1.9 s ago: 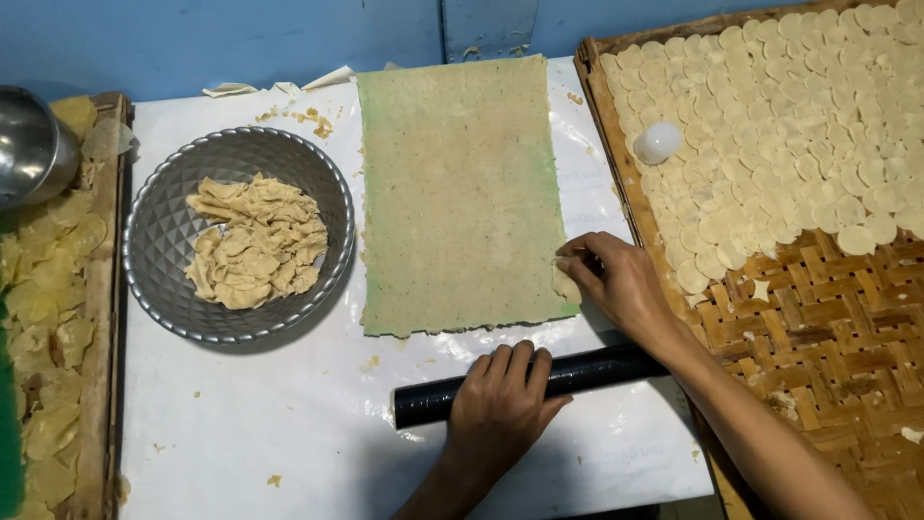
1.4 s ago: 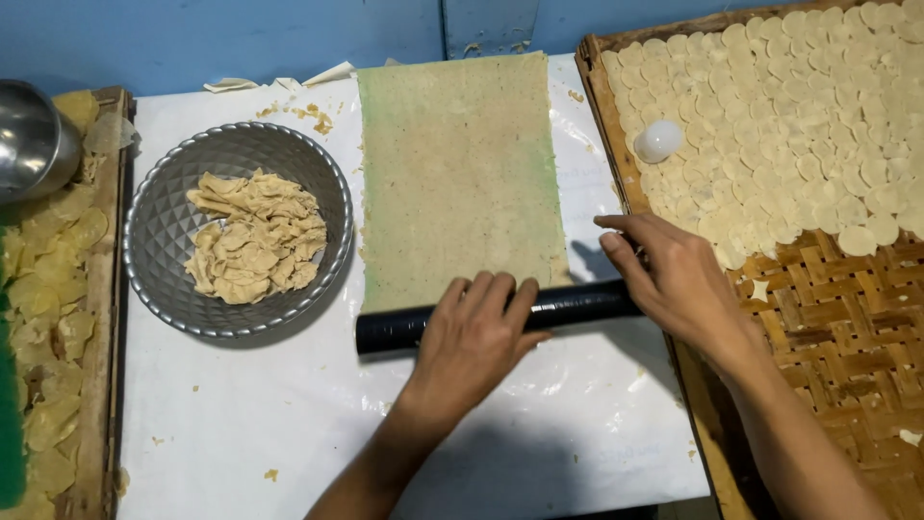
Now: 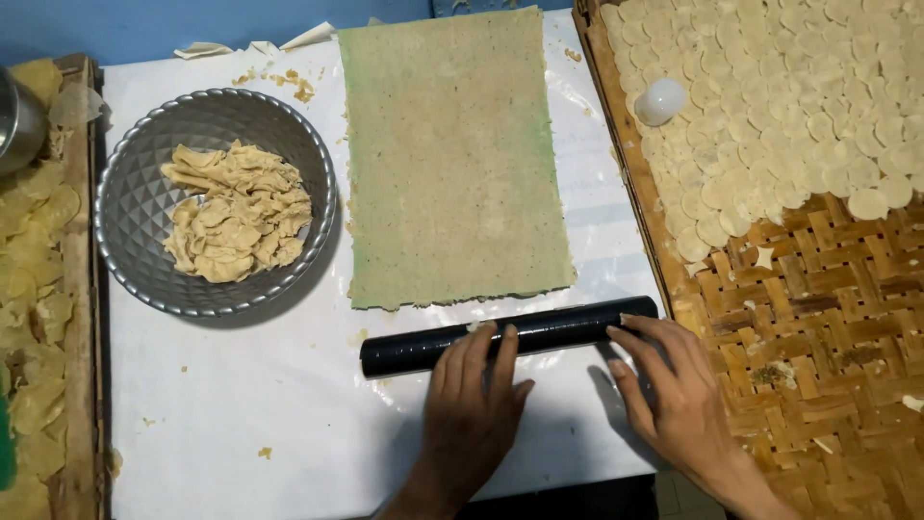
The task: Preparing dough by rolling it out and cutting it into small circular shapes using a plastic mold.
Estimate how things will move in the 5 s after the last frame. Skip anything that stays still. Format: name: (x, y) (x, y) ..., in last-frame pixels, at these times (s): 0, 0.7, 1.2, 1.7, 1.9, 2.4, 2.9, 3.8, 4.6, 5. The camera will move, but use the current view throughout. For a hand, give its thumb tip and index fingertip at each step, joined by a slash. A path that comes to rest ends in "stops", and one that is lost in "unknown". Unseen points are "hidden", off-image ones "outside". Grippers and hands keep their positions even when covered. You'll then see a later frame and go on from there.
black rolling pin: (510, 335) (502, 384) (509, 391) (420, 396) (357, 377) (104, 377) (160, 379) stops
green mat covered with rolled dough: (453, 156) (453, 156) (453, 156) (453, 156) (453, 156) (453, 156) (453, 156) (507, 252) (542, 286) (542, 286)
small white plastic mold: (660, 101) (660, 101) (660, 101) (660, 101) (660, 101) (660, 101) (636, 111) (506, 96) (417, 206) (394, 207)
left hand: (529, 381)/(511, 331) (491, 392)/(494, 372) (485, 404)/(488, 380) (369, 418)/(395, 386) (346, 399)/(328, 365) (135, 412)/(70, 412) (288, 339)/(276, 321) (422, 368)/(391, 401) (369, 230)/(378, 195) (365, 225)/(376, 191)
right hand: (613, 364)/(613, 329) (568, 372)/(561, 364) (573, 296)/(578, 265) (430, 254)/(411, 230) (243, 241)/(243, 226) (522, 141)/(521, 126) (631, 111)/(649, 72) (488, 85)/(512, 90) (415, 232)/(412, 185) (401, 218)/(394, 191)

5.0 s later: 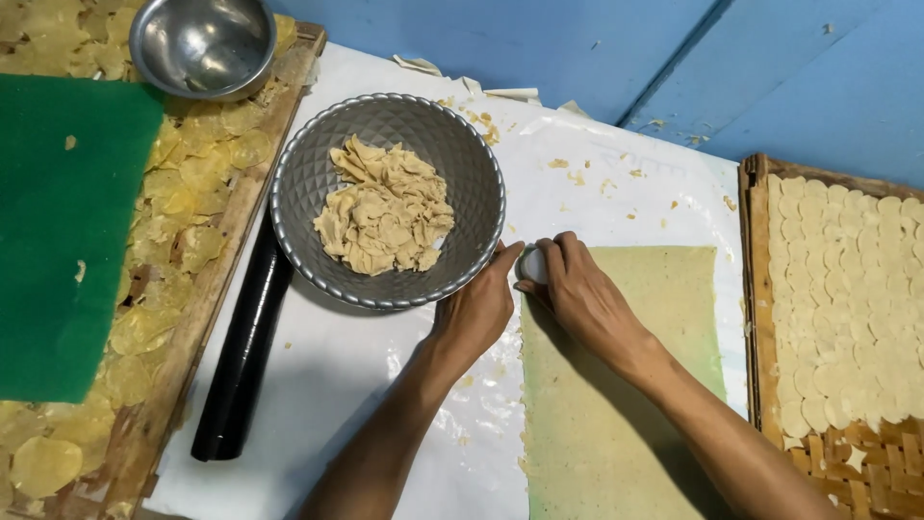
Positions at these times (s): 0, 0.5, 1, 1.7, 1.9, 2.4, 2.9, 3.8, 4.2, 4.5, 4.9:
small white plastic mold: (536, 266) (530, 260) (604, 273) (573, 258) (572, 256) (624, 271) (604, 261) (657, 272) (639, 266) (633, 262) (642, 263)
right hand: (538, 279)/(538, 250) (527, 274)/(545, 253) (592, 284)/(610, 253) (560, 269)/(583, 245) (560, 269)/(578, 244) (615, 291)/(630, 252) (593, 268)/(613, 251) (646, 287)/(663, 253) (633, 279)/(642, 249) (625, 268)/(636, 248) (632, 271)/(639, 247)

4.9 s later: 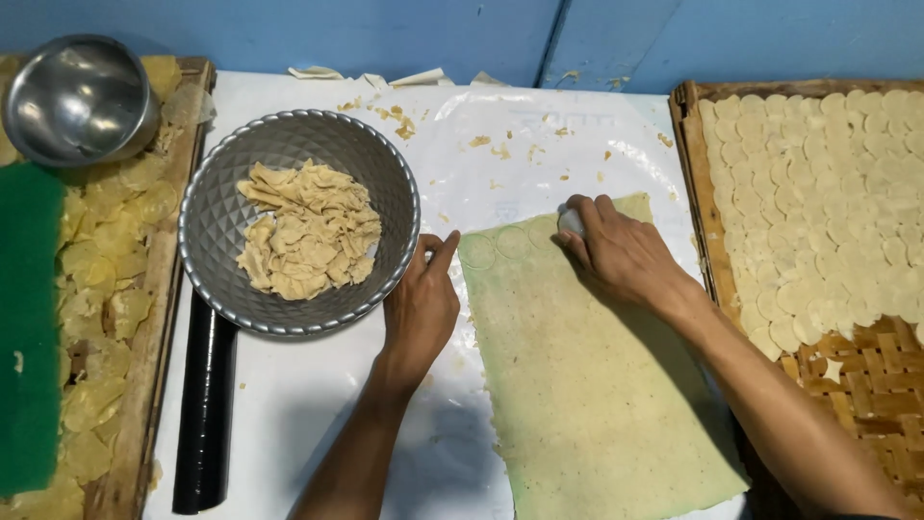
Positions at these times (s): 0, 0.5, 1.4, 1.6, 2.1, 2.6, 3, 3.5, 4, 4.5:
small white plastic mold: (572, 224) (607, 220) (656, 220) (653, 223) (631, 211) (640, 213) (484, 285) (475, 279) (524, 280) (510, 276)
right hand: (564, 234)/(570, 208) (598, 236)/(611, 204) (646, 231)/(662, 203) (638, 240)/(660, 208) (622, 219)/(641, 205) (622, 223)/(645, 198) (478, 304)/(485, 268) (473, 299)/(483, 265) (521, 302)/(528, 262) (502, 290)/(515, 261)

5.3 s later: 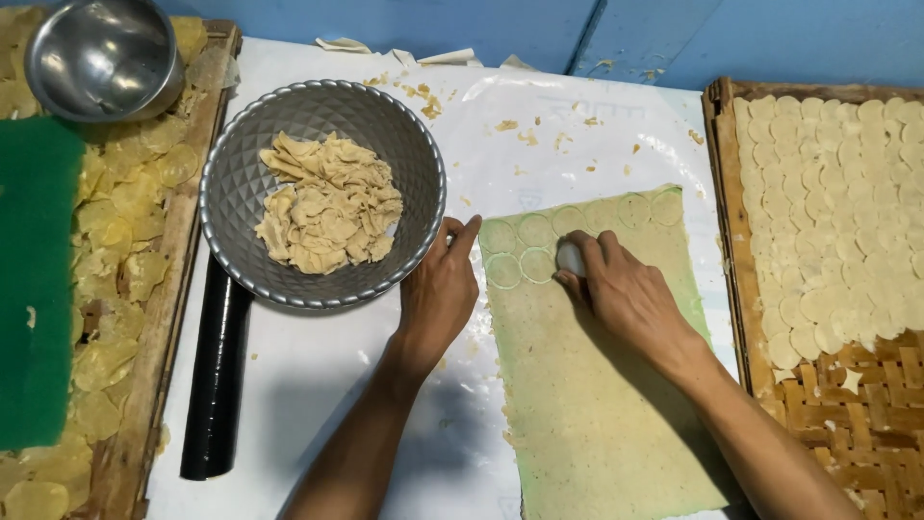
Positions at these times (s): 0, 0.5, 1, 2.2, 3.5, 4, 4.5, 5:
small white plastic mold: (572, 257) (565, 251) (608, 258) (640, 250) (667, 248) (662, 242) (534, 314) (502, 301)
right hand: (566, 273)/(574, 241) (553, 267)/(566, 239) (603, 273)/(611, 238) (627, 266)/(643, 231) (656, 262)/(672, 237) (653, 245)/(670, 240) (525, 333)/(536, 295) (496, 319)/(511, 285)

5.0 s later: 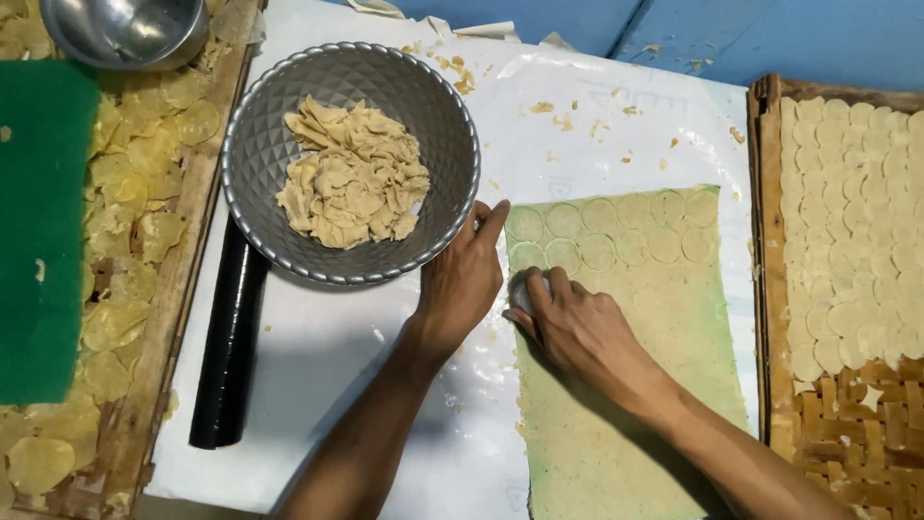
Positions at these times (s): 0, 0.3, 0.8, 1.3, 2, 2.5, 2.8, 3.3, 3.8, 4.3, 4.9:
small white plastic mold: (524, 293) (527, 295) (568, 300) (565, 291) (606, 295) (602, 284) (638, 284) (634, 284) (632, 281) (682, 299) (672, 285)
left hand: (483, 238)/(505, 203) (482, 238)/(506, 204) (483, 242)/(508, 208) (481, 240)/(508, 208) (480, 243)/(504, 210) (479, 242)/(504, 210) (476, 245)/(501, 213) (479, 245)/(504, 214) (475, 245)/(501, 212) (475, 251)/(501, 216) (473, 254)/(502, 216)
right hand: (517, 312)/(534, 276) (518, 305)/(533, 275) (561, 315)/(574, 280) (553, 307)/(570, 277) (594, 309)/(612, 272) (588, 298)/(608, 268) (631, 298)/(642, 266) (624, 295)/(646, 268) (622, 296)/(635, 272) (673, 315)/(686, 279) (662, 290)/(676, 283)

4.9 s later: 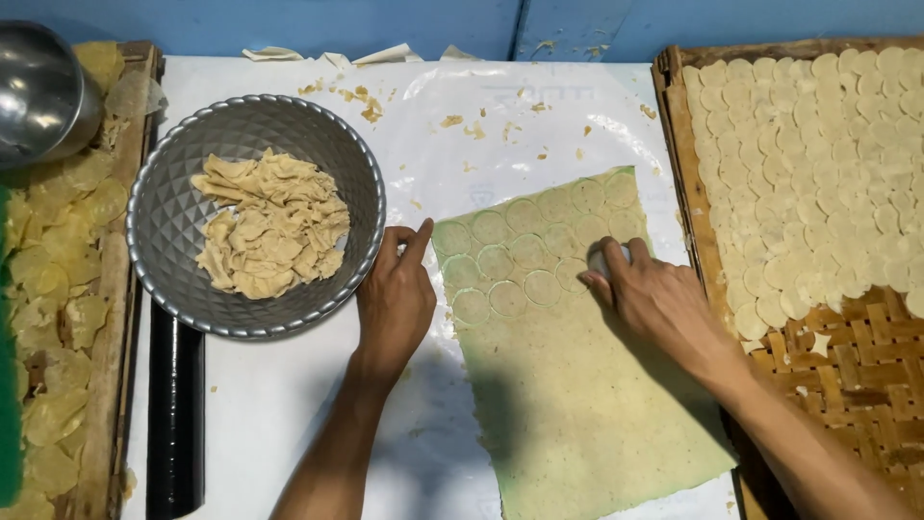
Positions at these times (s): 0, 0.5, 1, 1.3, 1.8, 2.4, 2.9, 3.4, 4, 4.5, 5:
green mat covered with rolled dough: (575, 339) (575, 339) (575, 339) (575, 339) (577, 337) (576, 301) stops
small white plastic mold: (602, 263) (648, 261) (637, 257) (641, 252) (650, 210) (502, 293) (477, 283) (526, 271) (526, 280) (515, 277) (512, 279)
left hand: (408, 266)/(429, 226) (407, 266)/(428, 225) (408, 267)/(429, 227) (408, 265)/(428, 225) (430, 285)/(439, 254) (435, 251)/(445, 202) (435, 242)/(446, 205) (420, 227)/(423, 242) (439, 222)/(443, 217) (431, 219)/(428, 228) (439, 226)/(433, 228)
right hand: (592, 269)/(608, 260) (639, 281)/(652, 247) (627, 266)/(643, 252) (633, 262)/(644, 247) (652, 192)/(645, 202) (490, 311)/(507, 272) (470, 298)/(492, 267) (521, 291)/(533, 262) (516, 301)/(528, 262) (505, 293)/(525, 259) (503, 289)/(521, 265)

